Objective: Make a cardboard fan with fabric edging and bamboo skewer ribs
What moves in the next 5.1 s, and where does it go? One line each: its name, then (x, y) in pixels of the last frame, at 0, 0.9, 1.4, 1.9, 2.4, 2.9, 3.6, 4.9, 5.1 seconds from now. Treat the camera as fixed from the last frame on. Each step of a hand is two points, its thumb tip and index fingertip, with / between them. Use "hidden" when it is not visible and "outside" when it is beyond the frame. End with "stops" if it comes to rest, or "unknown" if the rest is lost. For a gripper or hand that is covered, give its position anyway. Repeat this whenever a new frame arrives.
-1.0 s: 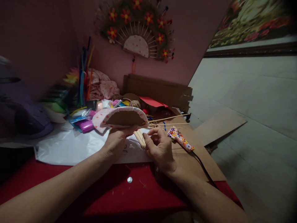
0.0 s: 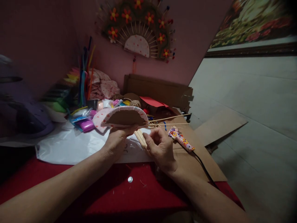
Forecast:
cardboard semicircle with fabric edging and skewer ribs: (126, 117) (126, 116) (126, 117) (126, 116) (126, 115) (126, 122) (128, 125) stops
left hand: (138, 125)/(137, 121) (137, 121)/(137, 126) (135, 121)/(136, 124) (135, 121)/(136, 123) (135, 120)/(137, 123) (133, 128)/(135, 129) (147, 134)/(147, 136) (147, 133)/(149, 136) (146, 136)/(148, 138)
right hand: (145, 135)/(149, 138) (147, 139)/(145, 141) (143, 142)/(138, 140) (145, 143)/(140, 145) (141, 141)/(142, 149) (141, 140)/(142, 147) (146, 132)/(144, 141) stops

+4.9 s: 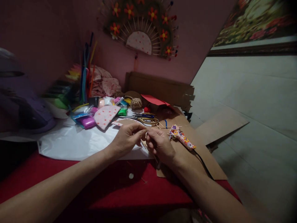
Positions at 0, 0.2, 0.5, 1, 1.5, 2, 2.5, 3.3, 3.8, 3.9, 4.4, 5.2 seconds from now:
left hand: (148, 131)/(151, 133) (148, 134)/(150, 135) (140, 128)/(142, 131) (147, 132)/(150, 135) (148, 132)/(148, 136) (143, 133)/(144, 136) (146, 133)/(147, 137) (146, 132)/(149, 134) (141, 128)/(143, 131) (143, 129)/(146, 132) (145, 134)/(147, 137) (146, 133)/(148, 134)

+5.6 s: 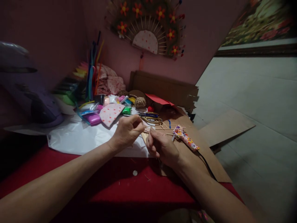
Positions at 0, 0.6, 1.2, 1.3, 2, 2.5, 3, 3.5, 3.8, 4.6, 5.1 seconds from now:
left hand: (142, 125)/(143, 130) (150, 130)/(153, 133) (151, 129)/(153, 132) (152, 129)/(153, 132) (152, 131)/(153, 134) (147, 129)/(149, 132) (149, 136)/(149, 139) (144, 128)/(145, 133) (151, 135)/(154, 135) (154, 130)/(152, 135) (156, 130)/(149, 136)
right hand: (151, 129)/(151, 144) (151, 128)/(150, 142) (152, 128)/(150, 142) (152, 128)/(150, 142) (153, 126)/(152, 141) (154, 125)/(150, 142) (151, 128)/(151, 143) (153, 125)/(150, 141) (154, 125)/(151, 142) (158, 125)/(153, 136) (155, 128)/(155, 134)

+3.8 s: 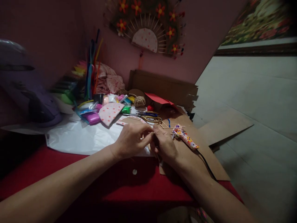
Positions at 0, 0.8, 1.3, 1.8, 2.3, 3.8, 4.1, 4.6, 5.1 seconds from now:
cardboard semicircle with fabric edging and skewer ribs: (133, 121) (133, 121) (133, 121) (133, 121) (133, 121) (132, 122) (142, 113) (156, 113) (138, 111)
left hand: (150, 134)/(153, 134) (154, 129)/(151, 134) (155, 129)/(149, 136) (154, 129)/(148, 136) (154, 129)/(150, 137) (133, 124)/(135, 123) (136, 117)/(144, 110) (153, 132)/(157, 132) (141, 113)/(143, 114)
right hand: (154, 124)/(151, 141) (157, 124)/(152, 135) (154, 127)/(155, 133) (153, 129)/(153, 131) (157, 125)/(157, 130) (140, 146)/(137, 149) (152, 127)/(149, 133) (162, 119)/(159, 125) (147, 128)/(145, 124)

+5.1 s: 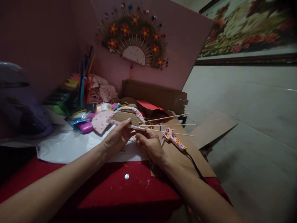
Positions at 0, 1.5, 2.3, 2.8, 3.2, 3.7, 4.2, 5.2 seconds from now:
cardboard semicircle with fabric edging and skewer ribs: (127, 118) (118, 118) (119, 118) (122, 119) (122, 120) (121, 120) (116, 115) (117, 116)
left hand: (131, 120)/(134, 121) (132, 126)/(132, 124) (131, 126)/(132, 124) (134, 128)/(135, 127) (130, 129)/(130, 129) (133, 128)/(134, 126) (127, 123)/(126, 120) (130, 124)/(128, 121)
right hand: (136, 133)/(135, 130) (147, 127)/(146, 126) (144, 130)/(144, 122) (142, 129)/(142, 126) (144, 128)/(143, 129) (142, 129)/(141, 128) (146, 126)/(143, 125) (146, 127)/(142, 126)

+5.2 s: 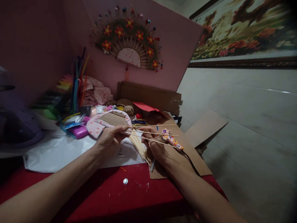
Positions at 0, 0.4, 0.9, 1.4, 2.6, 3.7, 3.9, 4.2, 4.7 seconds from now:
cardboard semicircle with fabric edging and skewer ribs: (114, 120) (115, 120) (116, 120) (116, 120) (100, 115) (115, 116) (116, 116) (116, 116) (117, 121)
floral-patterned hot glue gun: (172, 140) (172, 140) (172, 140) (172, 140) (169, 137) (154, 125) stops
left hand: (127, 127)/(126, 124) (129, 128)/(128, 125) (128, 129)/(127, 127) (128, 128)/(127, 127) (114, 119)/(114, 117) (130, 127)/(132, 131) (131, 128)/(134, 128) (133, 126)/(133, 125) (135, 128)/(133, 122)
right hand: (143, 130)/(139, 129) (141, 131)/(138, 130) (141, 131)/(138, 131) (141, 133)/(138, 130) (168, 139)/(167, 133) (151, 132)/(152, 145) (147, 131)/(151, 144) (147, 130)/(151, 142) (147, 130)/(152, 145)

